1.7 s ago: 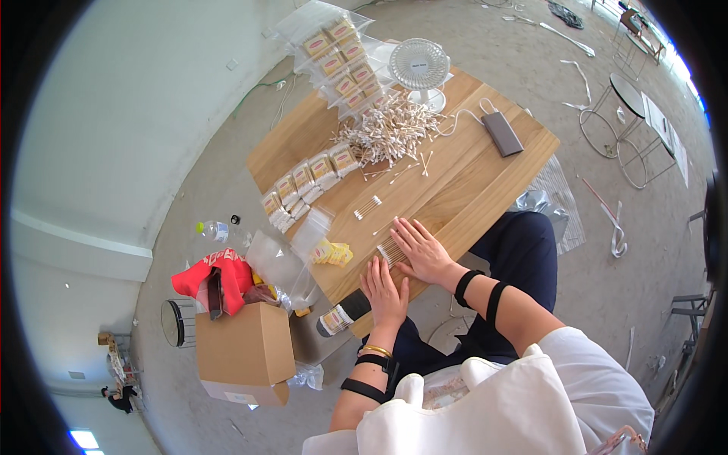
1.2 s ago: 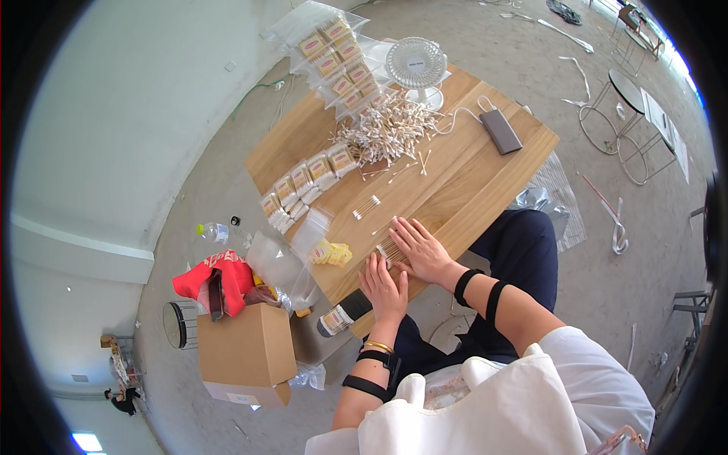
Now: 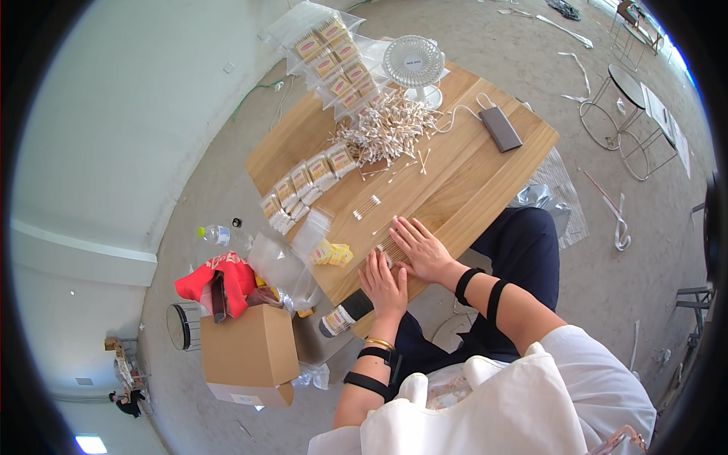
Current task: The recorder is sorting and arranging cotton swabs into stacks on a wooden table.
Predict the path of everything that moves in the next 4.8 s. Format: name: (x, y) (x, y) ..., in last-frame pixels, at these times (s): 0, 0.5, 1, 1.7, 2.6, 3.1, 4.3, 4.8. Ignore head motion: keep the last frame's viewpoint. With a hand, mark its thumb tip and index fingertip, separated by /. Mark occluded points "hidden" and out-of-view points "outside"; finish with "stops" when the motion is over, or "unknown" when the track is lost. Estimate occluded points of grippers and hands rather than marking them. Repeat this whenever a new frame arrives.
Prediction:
row of cotton swabs: (391, 250) (393, 251) (398, 251) (403, 250) (409, 251) (396, 249) (401, 253) (401, 253)
left hand: (404, 269)/(380, 251) (403, 266)/(378, 248) (411, 262)/(385, 243) (416, 261)/(389, 240) (427, 266)/(397, 241) (400, 264)/(373, 242) (414, 262)/(377, 246) (416, 263)/(386, 243)

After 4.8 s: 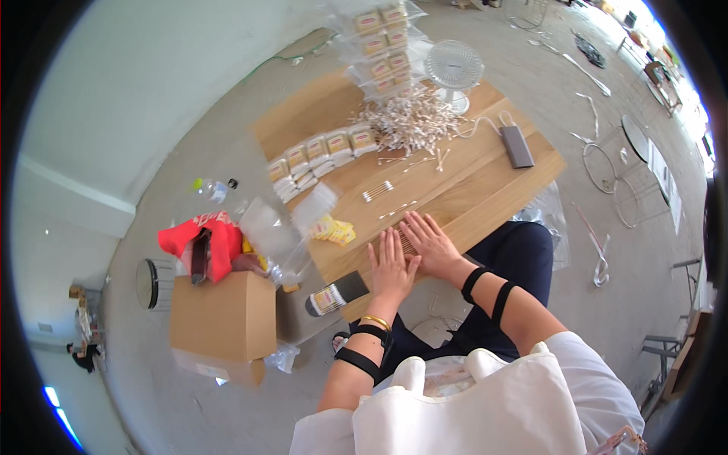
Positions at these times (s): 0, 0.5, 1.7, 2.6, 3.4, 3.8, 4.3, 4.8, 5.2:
row of cotton swabs: (405, 242) (356, 276) (341, 289) hidden hidden hidden hidden hidden hidden
small bunch of cotton swabs: (378, 191) (378, 191) (378, 191) (387, 187) (401, 218) (401, 217) (401, 216) (405, 227) (402, 229)
left hand: (419, 254)/(392, 229) (298, 293)/(294, 290) (312, 282)/(319, 287) (387, 204)/(376, 181) (413, 242)/(397, 214) (413, 243)/(394, 212) (414, 242)/(394, 211) (413, 243)/(390, 212) (411, 247)/(391, 215)
right hand: (408, 253)/(402, 220) (364, 288)/(358, 256) (340, 313)/(341, 272) (407, 216)/(407, 209) (421, 174)/(421, 168) (400, 178)/(398, 169) (440, 166)/(449, 159) (412, 200)/(407, 196) (410, 211)/(404, 206)

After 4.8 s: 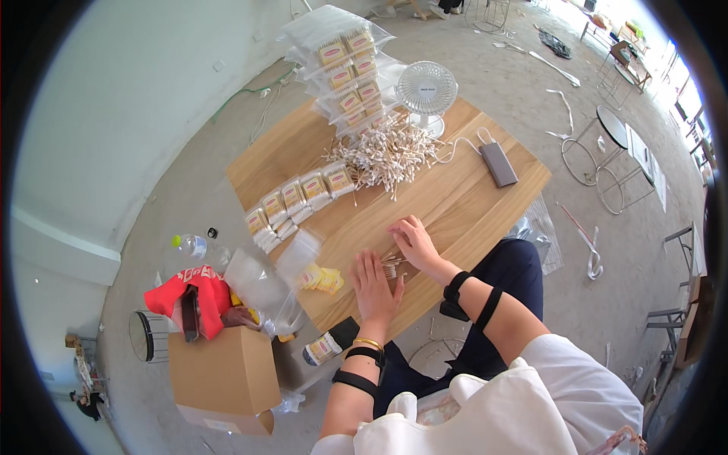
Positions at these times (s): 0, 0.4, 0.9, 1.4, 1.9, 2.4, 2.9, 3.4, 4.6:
small bunch of cotton swabs: (389, 267) (386, 270) (387, 266) (380, 277) (377, 280) (385, 279) (388, 279) (389, 277) (382, 287)
left hand: (399, 279)/(371, 252) (398, 284)/(372, 255) (398, 279)/(368, 253) (374, 277)/(369, 268) (366, 266)/(364, 263) (384, 289)/(378, 258) (388, 292)/(378, 265) (395, 289)/(375, 263) (394, 293)/(357, 276)
right hand: (392, 237)/(386, 233) (392, 250)/(385, 245) (409, 249)/(405, 244) (404, 251)/(402, 245) (400, 251)/(401, 246) (401, 251)/(401, 246) (405, 256)/(403, 251) (396, 290)/(398, 284) (383, 297)/(384, 260)

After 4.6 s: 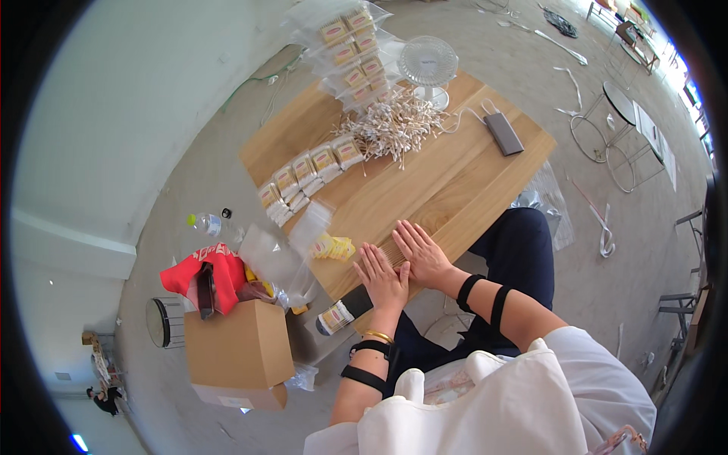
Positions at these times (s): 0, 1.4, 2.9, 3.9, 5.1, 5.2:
clear labeled bag of cotton swabs: (336, 317) (336, 317) (336, 317) (336, 317) (352, 304) (355, 302)
left hand: (406, 261)/(370, 245) (408, 288)/(387, 266) (407, 276)/(382, 256) (413, 265)/(385, 243) (327, 300)/(334, 299) (332, 299)/(336, 297)

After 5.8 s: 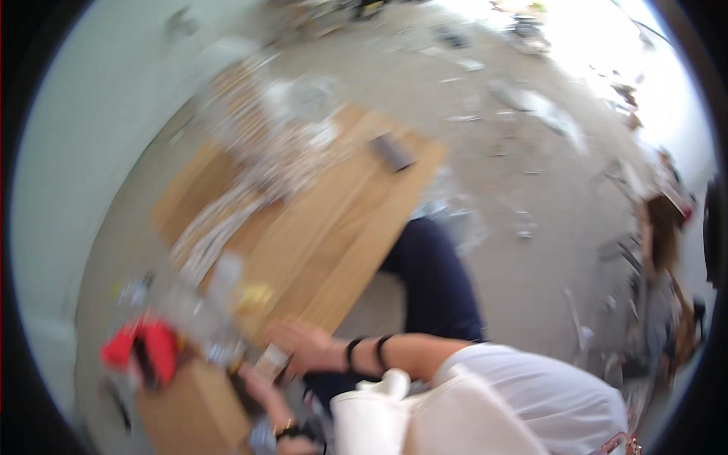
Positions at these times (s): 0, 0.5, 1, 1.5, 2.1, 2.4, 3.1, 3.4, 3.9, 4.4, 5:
clear labeled bag of cotton swabs: (271, 362) (273, 359) (274, 354) (269, 361) (265, 365) (264, 366) (251, 374) (216, 397) (291, 371) (339, 332) (366, 320)
left hand: (238, 368)/(252, 361) (248, 358)/(263, 361) (263, 360)/(264, 358) (266, 357)/(266, 355) (264, 357)/(266, 354) (265, 358)/(266, 355) (251, 368)/(252, 362) (215, 394)/(218, 374) (294, 361)/(280, 342) (328, 322)/(315, 309) (347, 305)/(337, 291)
right hand: (290, 370)/(270, 338) (286, 373)/(267, 336) (288, 348)/(274, 334) (288, 352)/(278, 351) (282, 358)/(270, 358) (281, 357)/(266, 356) (272, 370)/(265, 370) (236, 388)/(236, 380) (281, 355)/(277, 345) (345, 328)/(338, 314) (370, 301)/(367, 291)

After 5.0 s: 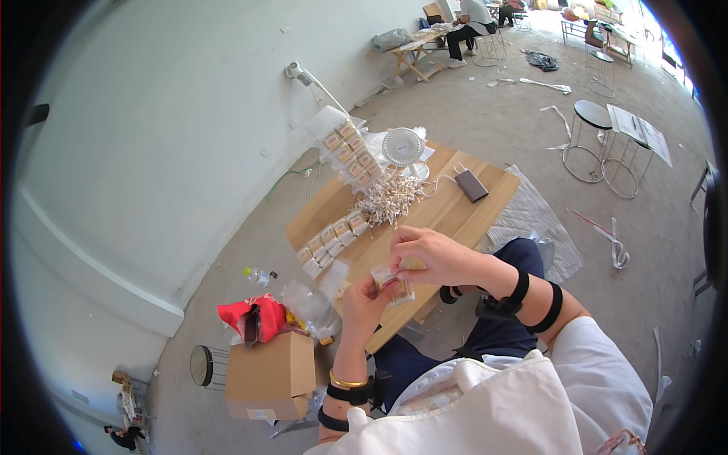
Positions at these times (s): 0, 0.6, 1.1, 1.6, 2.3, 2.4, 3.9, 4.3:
clear labeled bag of cotton swabs: (395, 286) (401, 278) (402, 269) (403, 259) (406, 261) (406, 262) (419, 287) (420, 280)
left hand: (396, 284)/(394, 276) (386, 266)/(385, 262) (389, 260)/(388, 259) (386, 255)/(382, 257) (397, 260)/(391, 256) (398, 261)/(392, 257) (417, 279)/(412, 275) (424, 298)/(421, 294)
right hand: (401, 275)/(399, 268) (401, 259)/(400, 249) (407, 252)/(406, 249) (398, 248)/(401, 244) (409, 249)/(410, 251) (409, 250)/(411, 253) (419, 286)/(424, 278) (415, 263)/(418, 263)

